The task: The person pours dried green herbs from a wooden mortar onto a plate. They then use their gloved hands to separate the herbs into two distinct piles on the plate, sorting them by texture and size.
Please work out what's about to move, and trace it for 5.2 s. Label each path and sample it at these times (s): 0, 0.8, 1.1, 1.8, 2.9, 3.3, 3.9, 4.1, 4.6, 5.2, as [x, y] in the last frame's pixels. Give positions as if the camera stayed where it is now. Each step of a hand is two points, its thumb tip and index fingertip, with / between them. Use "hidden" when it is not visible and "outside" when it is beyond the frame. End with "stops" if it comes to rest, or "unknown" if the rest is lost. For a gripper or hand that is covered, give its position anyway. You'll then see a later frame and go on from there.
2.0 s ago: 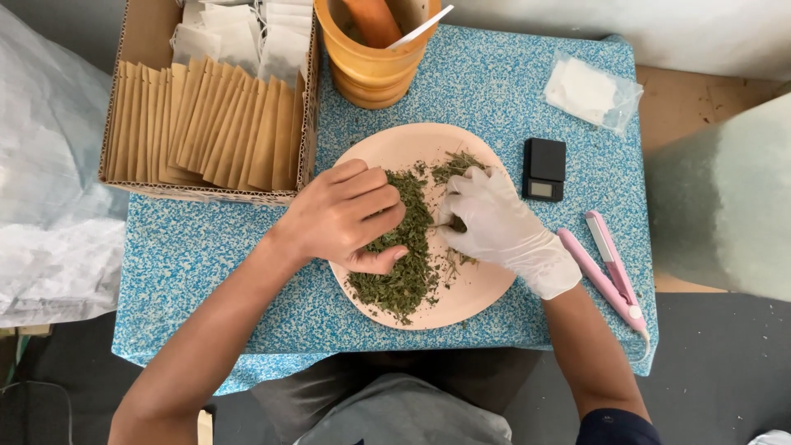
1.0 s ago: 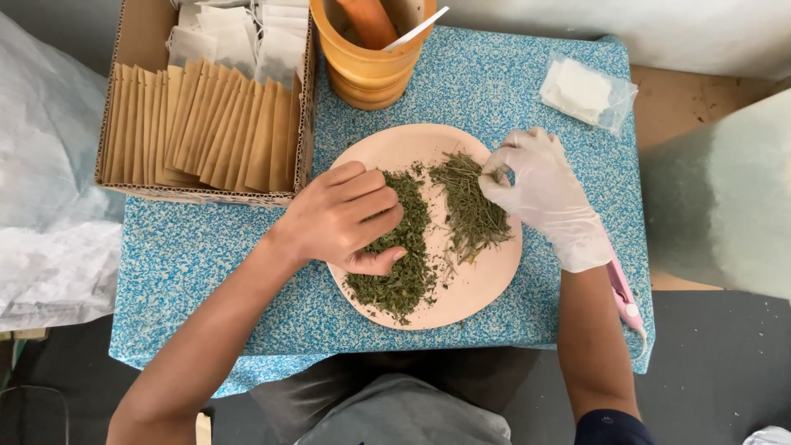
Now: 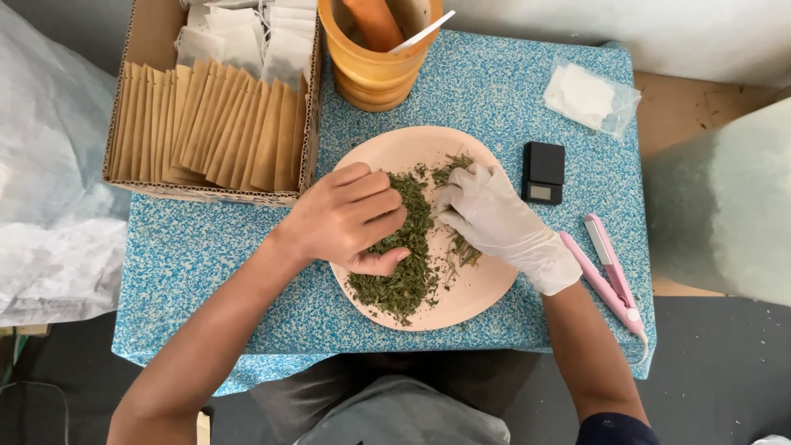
dried herb sprig: hidden [426, 210] [422, 208] [481, 176] hidden hidden hidden hidden hidden hidden
dried herb sprig: hidden hidden hidden hidden hidden [423, 213] [424, 203] [429, 199] [438, 190] [473, 162]
left hand: [409, 250]/[394, 220] [417, 205]/[408, 210] [416, 200]/[407, 204] [417, 196]/[415, 190] [416, 200]/[416, 192] [420, 210]/[415, 200] [419, 206]/[417, 201] [416, 202]/[416, 201] [412, 189]/[410, 194] [408, 189]/[397, 201]
right hand: [436, 220]/[451, 210] [420, 218]/[438, 204] [418, 216]/[433, 204] [477, 178]/[495, 175] [424, 216]/[440, 215] [427, 212]/[437, 213] [427, 207]/[434, 203] [438, 198]/[442, 198] [448, 191]/[452, 191] [480, 161]/[488, 167]

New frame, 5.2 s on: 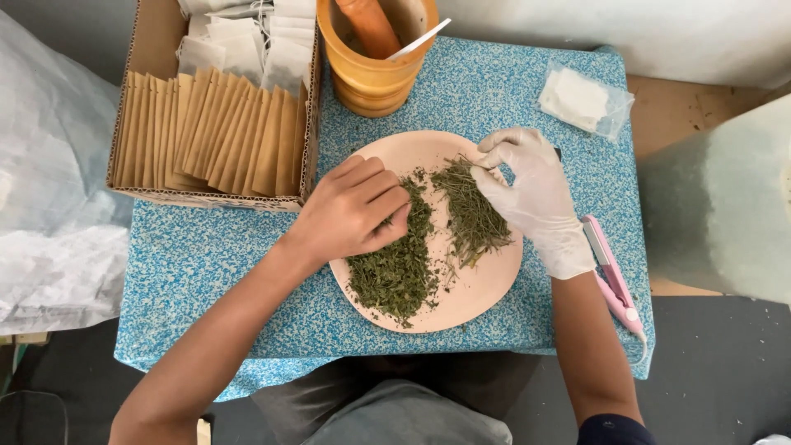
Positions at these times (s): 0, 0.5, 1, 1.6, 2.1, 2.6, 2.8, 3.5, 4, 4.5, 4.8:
dried herb sprig: [470, 166] [486, 177] [488, 168] hidden hidden hidden hidden hidden hidden hidden hidden
dried herb sprig: hidden hidden hidden hidden hidden [420, 196] [420, 199] [422, 199] [443, 183] [484, 166] [490, 172]
left hand: [407, 193]/[396, 205] [409, 195]/[396, 206] [404, 192]/[394, 205] [391, 196]/[379, 205] [393, 190]/[381, 199] [412, 197]/[407, 192] [416, 202]/[411, 196] [415, 199]/[413, 203] [410, 190]/[409, 192] [409, 183]/[404, 185] [409, 182]/[403, 184]
right hand: [477, 165]/[485, 170] [487, 179]/[495, 178] [492, 170]/[495, 169] [424, 206]/[436, 193] [426, 200]/[436, 199] [425, 195]/[427, 193] [425, 196]/[425, 193] [427, 196]/[426, 193] [452, 179]/[451, 183] [497, 163]/[500, 171] [501, 171]/[506, 175]

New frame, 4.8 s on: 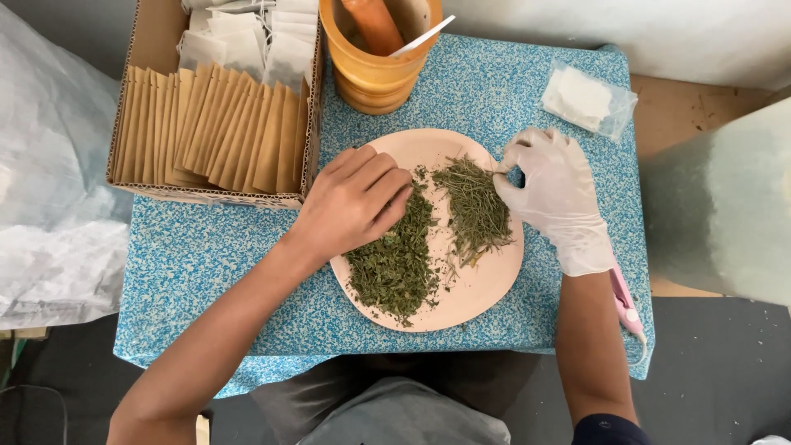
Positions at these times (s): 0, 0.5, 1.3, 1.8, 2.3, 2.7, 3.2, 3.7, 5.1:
left hand: [410, 182]/[405, 183] [409, 182]/[408, 184] [410, 184]/[408, 186] [410, 187]/[408, 188] [425, 217]/[415, 212] [419, 208]/[403, 212] [415, 203]/[393, 216] [413, 202]/[404, 210] [412, 197]/[415, 206]
right hand: [503, 171]/[507, 174] [495, 183]/[502, 184] [453, 193]/[460, 189] [421, 238]/[426, 228] [423, 220]/[425, 217] [422, 205]/[428, 204] [432, 207]/[441, 202] [434, 221]/[443, 211] [434, 204]/[449, 192]

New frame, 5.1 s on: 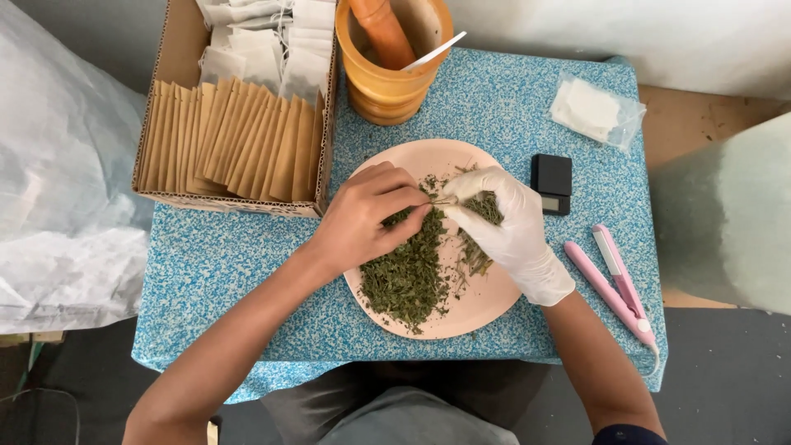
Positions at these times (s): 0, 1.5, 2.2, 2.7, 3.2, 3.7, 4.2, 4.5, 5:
dried herb sprig: [438, 203] [506, 181] hidden hidden hidden hidden hidden hidden hidden
left hand: [423, 201]/[425, 209] [442, 219]/[419, 212] [414, 229]/[410, 206] [421, 243]/[418, 205] [430, 245]/[418, 216] [431, 222]/[419, 217] [427, 212]/[405, 220] [415, 203]/[394, 219] [419, 202]/[403, 220]
right hand: [444, 207]/[459, 196] [505, 189]/[525, 200] [423, 228]/[429, 219] [412, 230]/[424, 223] [423, 228]/[431, 219] [433, 217]/[438, 218] [431, 212]/[433, 211] stops

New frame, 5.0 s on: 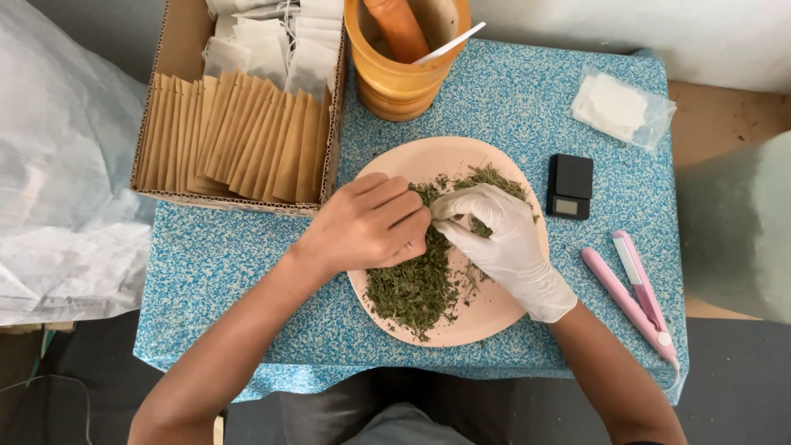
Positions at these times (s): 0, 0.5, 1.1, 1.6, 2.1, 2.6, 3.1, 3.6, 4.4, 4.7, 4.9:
dried herb sprig: [433, 220] [441, 203] [446, 207] [451, 212] [500, 186] [498, 180] hidden hidden hidden hidden hidden
left hand: [424, 207]/[407, 226] [429, 204]/[432, 211] [438, 207]/[438, 211] [450, 226]/[449, 219] [443, 213]/[440, 207] [438, 204]/[437, 201] [432, 201]/[426, 200] [420, 194]/[432, 188] [426, 201]/[437, 195] [448, 235]/[439, 226] [442, 221]/[433, 224]
right hand: [436, 218]/[437, 214] [444, 216]/[449, 191] [448, 213]/[455, 201] [452, 210]/[458, 198] [508, 188]/[507, 179] [501, 177]/[516, 179] [446, 214]/[455, 208] [440, 275]/[445, 252] [435, 267]/[444, 258] [444, 240]/[452, 234] [447, 232]/[453, 230]

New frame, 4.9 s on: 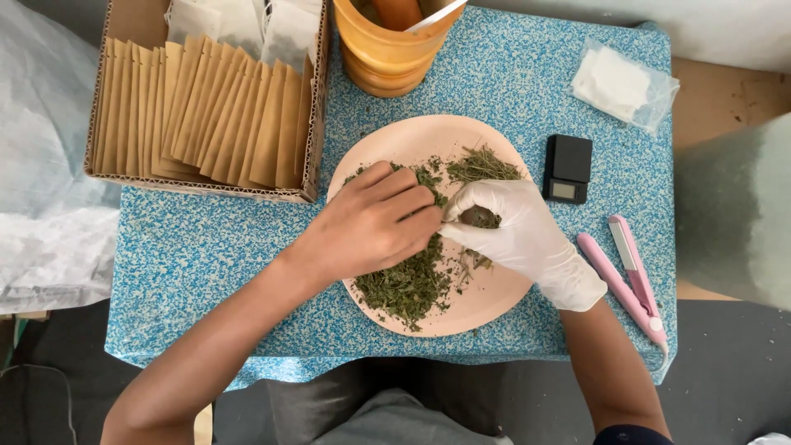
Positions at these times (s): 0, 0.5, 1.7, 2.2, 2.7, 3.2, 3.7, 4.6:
dried herb sprig: [440, 226] [435, 219] [498, 175] hidden hidden hidden hidden hidden
left hand: [440, 217]/[429, 219] [436, 202]/[422, 204] [431, 193]/[422, 194] [442, 211]/[423, 204] [449, 226]/[426, 213] [454, 259]/[446, 248] [443, 255]/[435, 255] [435, 268]/[428, 267]
right hand: [443, 226]/[451, 224] [439, 224]/[442, 217] [512, 176]/[517, 172] [472, 244]/[488, 239] [434, 292]/[448, 292] [456, 277]/[459, 282] [448, 274]/[454, 268] [503, 249]/[526, 234]

